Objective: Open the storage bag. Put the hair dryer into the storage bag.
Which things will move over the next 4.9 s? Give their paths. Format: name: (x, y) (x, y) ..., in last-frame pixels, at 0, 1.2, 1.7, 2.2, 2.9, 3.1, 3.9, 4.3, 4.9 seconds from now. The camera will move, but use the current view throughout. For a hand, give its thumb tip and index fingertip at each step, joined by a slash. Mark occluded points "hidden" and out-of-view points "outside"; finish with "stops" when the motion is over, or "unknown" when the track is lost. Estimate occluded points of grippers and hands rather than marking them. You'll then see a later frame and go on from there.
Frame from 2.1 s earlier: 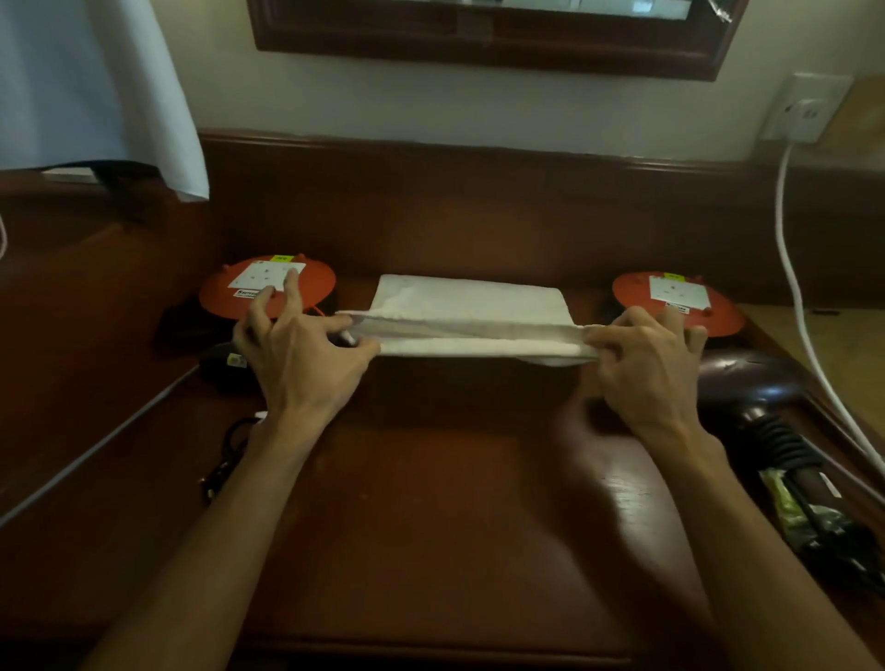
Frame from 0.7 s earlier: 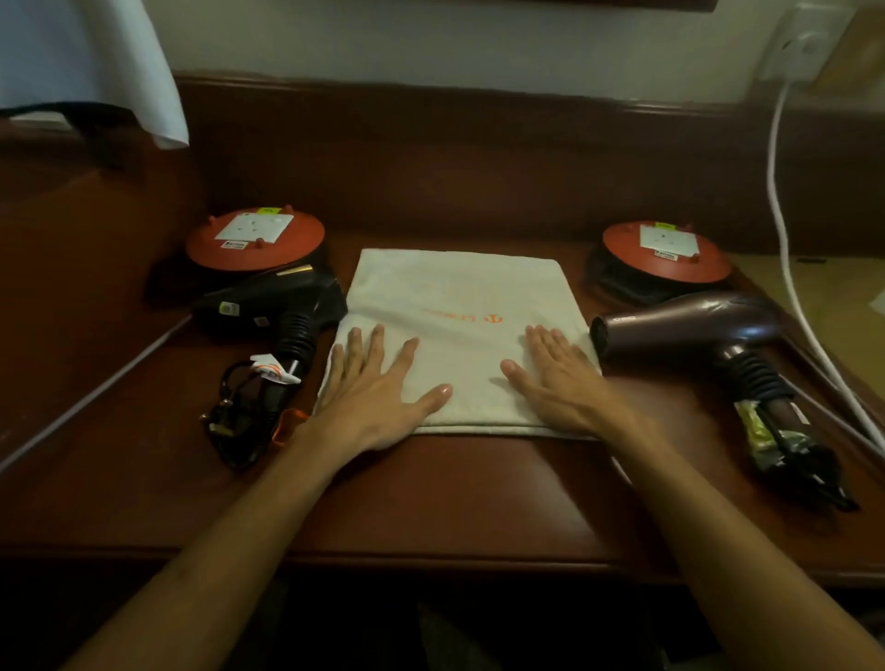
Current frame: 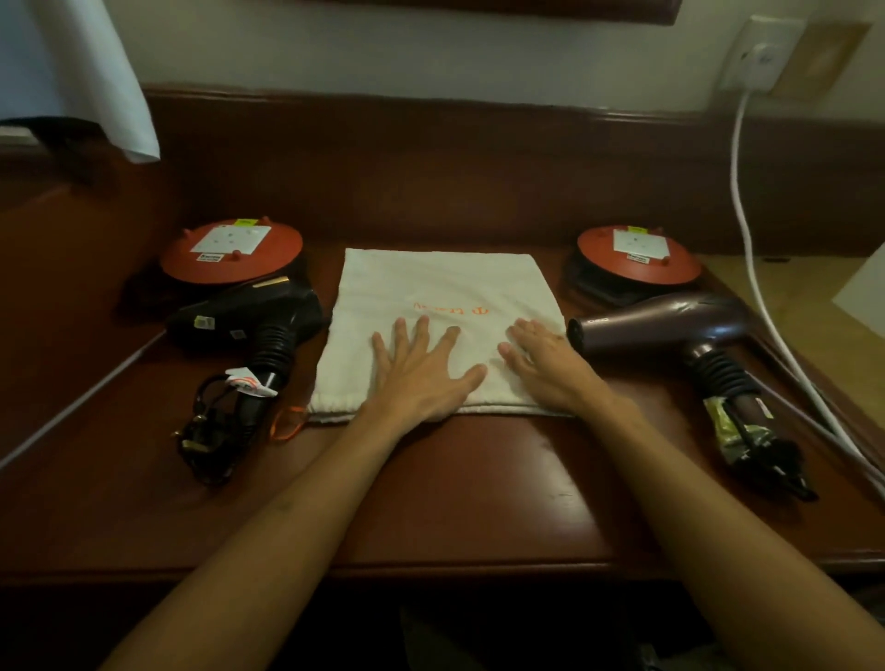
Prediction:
white drawstring storage bag: (440, 327) (438, 315) (467, 344) (474, 363) (479, 352) (487, 344) (477, 323) stops
metallic purple hair dryer: (698, 346) (639, 376) (553, 378) (536, 341) (536, 351) (542, 337) hidden hidden hidden
left hand: (483, 362)/(453, 324) (550, 316)/(549, 315) (571, 310)/(565, 307) (599, 297)/(588, 294) (607, 295)/(595, 293) (616, 290)/(603, 289) (521, 396)/(506, 342) (520, 397)/(501, 339) (508, 400)/(485, 338)
right hand: (498, 344)/(504, 337) (680, 456)/(685, 360) (566, 425)/(582, 347) (514, 343)/(529, 338) (523, 370)/(538, 324) (537, 353)/(558, 318) (545, 372)/(553, 317) (516, 317)/(513, 277) (506, 307)/(508, 280)

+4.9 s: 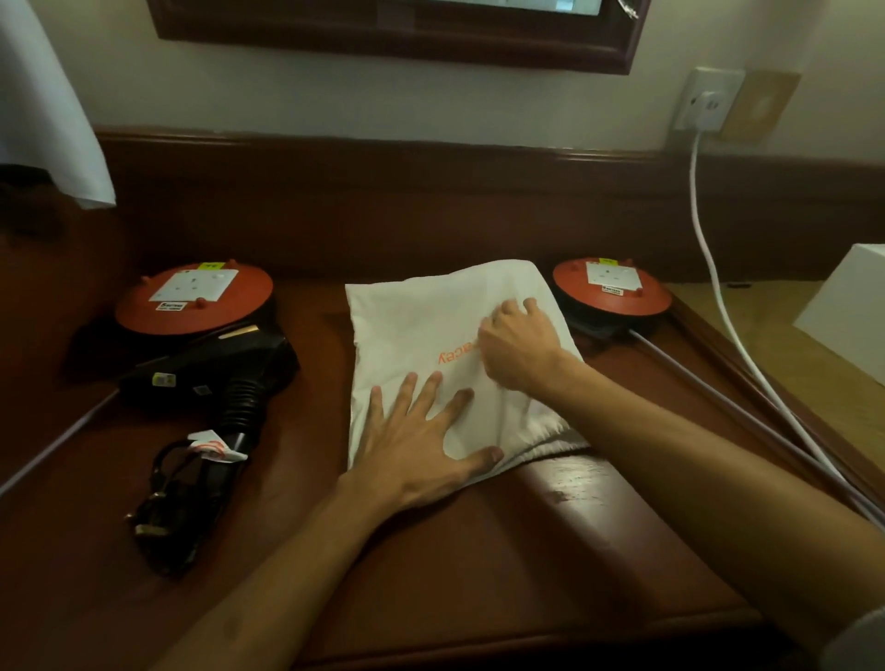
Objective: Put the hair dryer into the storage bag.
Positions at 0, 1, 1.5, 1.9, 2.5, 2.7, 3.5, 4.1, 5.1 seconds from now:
white drawstring storage bag: (456, 360) (458, 372) (472, 301) (455, 247) (459, 175) (458, 217) (471, 413) (454, 402) (458, 430)
black hair dryer: (232, 396) (232, 396) (232, 396) (232, 396) (232, 396) (232, 396) (232, 396) (232, 396) (246, 363)
left hand: (497, 448)/(468, 380) (383, 446)/(335, 416) (328, 185)/(329, 204) (305, 14)/(297, 3) outside (319, 113)/(288, 102) (387, 416)/(355, 391) (438, 407)/(429, 370) (290, 405)/(253, 342)
right hand: (488, 347)/(488, 318) (572, 431)/(602, 429) (609, 296)/(602, 298) (635, 100)/(656, 80) (625, 58)/(637, 39) (615, 122)/(627, 125) (590, 377)/(625, 399) (481, 408)/(481, 369) (369, 421)/(378, 380)

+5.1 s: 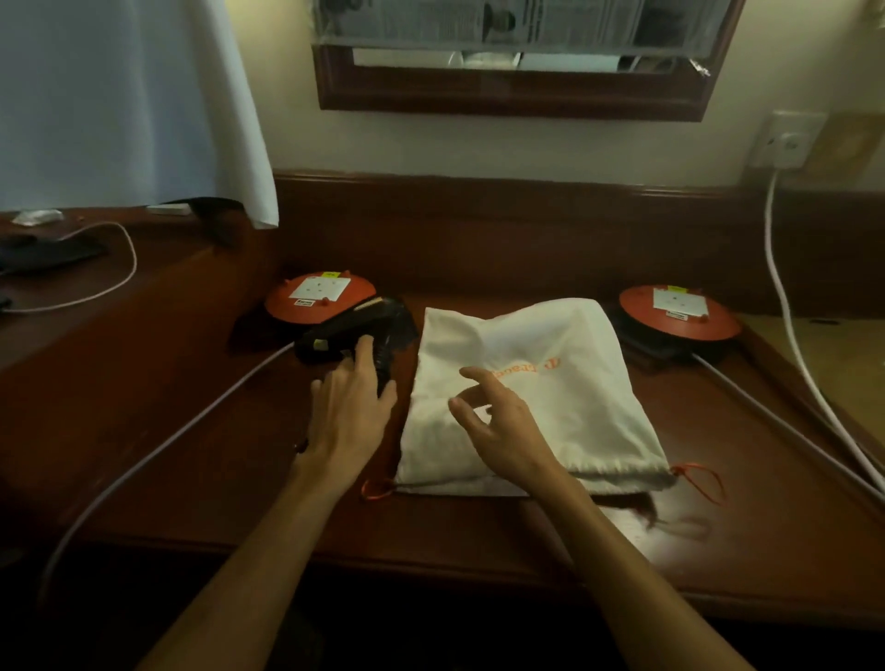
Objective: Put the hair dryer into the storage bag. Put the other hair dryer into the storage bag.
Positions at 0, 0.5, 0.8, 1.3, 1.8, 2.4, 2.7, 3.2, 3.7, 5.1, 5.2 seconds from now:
white drawstring storage bag: (526, 394) (526, 394) (524, 410) (551, 390) (557, 398) (562, 399) (553, 405) (545, 395) (532, 389) stops
black hair dryer: (362, 346) (578, 358) (645, 365) (553, 448) (546, 456) (521, 404) (528, 414) (507, 449) hidden hidden hidden
left hand: (392, 379)/(371, 329) (534, 416)/(532, 377) (514, 449)/(501, 446) (542, 348)/(533, 352) (547, 347)/(544, 349) (550, 347)/(544, 349) (550, 343)/(544, 346) (560, 419)/(543, 396) (476, 453)/(476, 394) (332, 430)/(333, 430) (352, 448)/(359, 425)
right hand: (451, 396)/(459, 368) (603, 371)/(569, 360) (670, 387)/(630, 361) (572, 476)/(561, 421) (573, 503)/(562, 426) (493, 420)/(515, 383) (548, 471)/(556, 437) (524, 479)/(537, 429) (575, 490)/(575, 481) (748, 514)/(761, 523) (742, 508)/(756, 517)

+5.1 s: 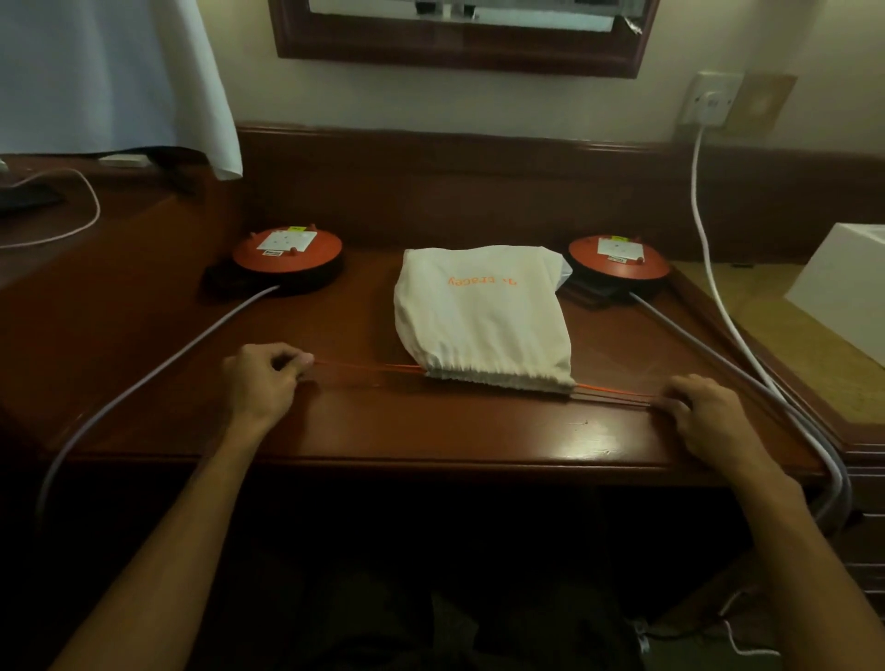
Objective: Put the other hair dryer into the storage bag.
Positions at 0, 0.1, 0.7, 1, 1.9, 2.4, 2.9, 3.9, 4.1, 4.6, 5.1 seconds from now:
white drawstring storage bag: (483, 314) (485, 316) (477, 312) (477, 309) (489, 221) (482, 214) (529, 230) (519, 227) (502, 227) (475, 226) (473, 228)
left hand: (308, 359)/(309, 359) (327, 374)/(333, 355) (388, 371)/(380, 373) (381, 372)/(376, 345) (465, 121)/(451, 122) (426, 64)/(415, 74) (240, 35)/(220, 50) (509, 114)/(505, 120) (469, 105)/(467, 105) (396, 102)/(399, 104) (393, 109)/(395, 105)
right hand: (663, 409)/(673, 414) (659, 404)/(669, 408) (567, 382)/(585, 402) (562, 378)/(570, 371) (553, 113)/(558, 133) (565, 73)/(571, 90) (622, 37)/(624, 62) (603, 34)/(605, 61) (595, 75)/(600, 95) (562, 108)/(567, 129) (577, 107)/(581, 126)

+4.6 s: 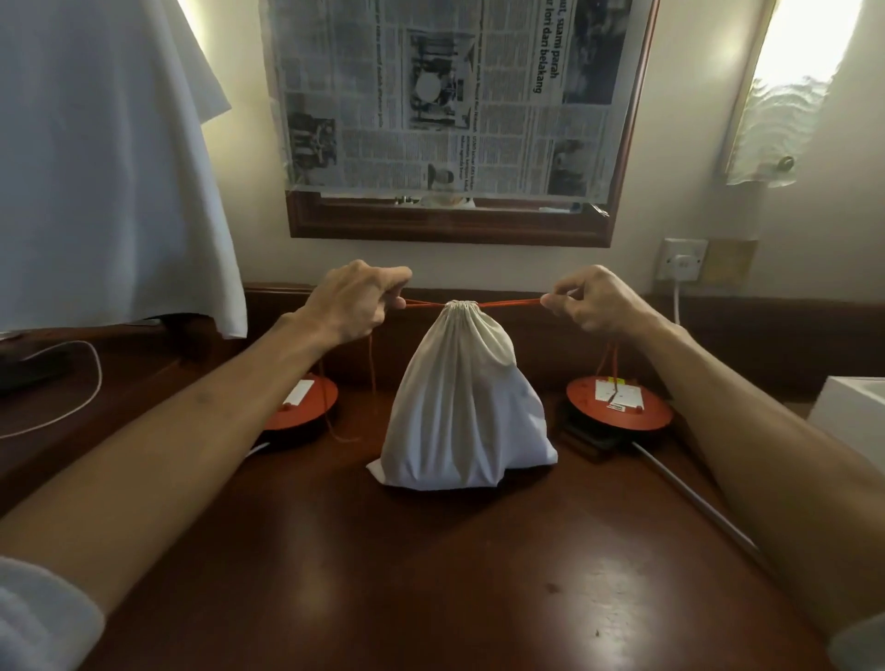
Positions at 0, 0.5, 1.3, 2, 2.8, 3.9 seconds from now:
white drawstring storage bag: (463, 404) (463, 404) (465, 561) (473, 557) (466, 534) (450, 419)
left hand: (388, 295)/(389, 301) (385, 299)/(386, 298) (348, 564)/(322, 567) (463, 422)/(454, 400) (444, 507)/(430, 468) (407, 397)/(395, 374)
right hand: (542, 297)/(548, 312) (556, 296)/(561, 309) (634, 543)/(660, 568) (480, 431)/(479, 414) (490, 512)/(511, 468) (492, 392)/(497, 389)

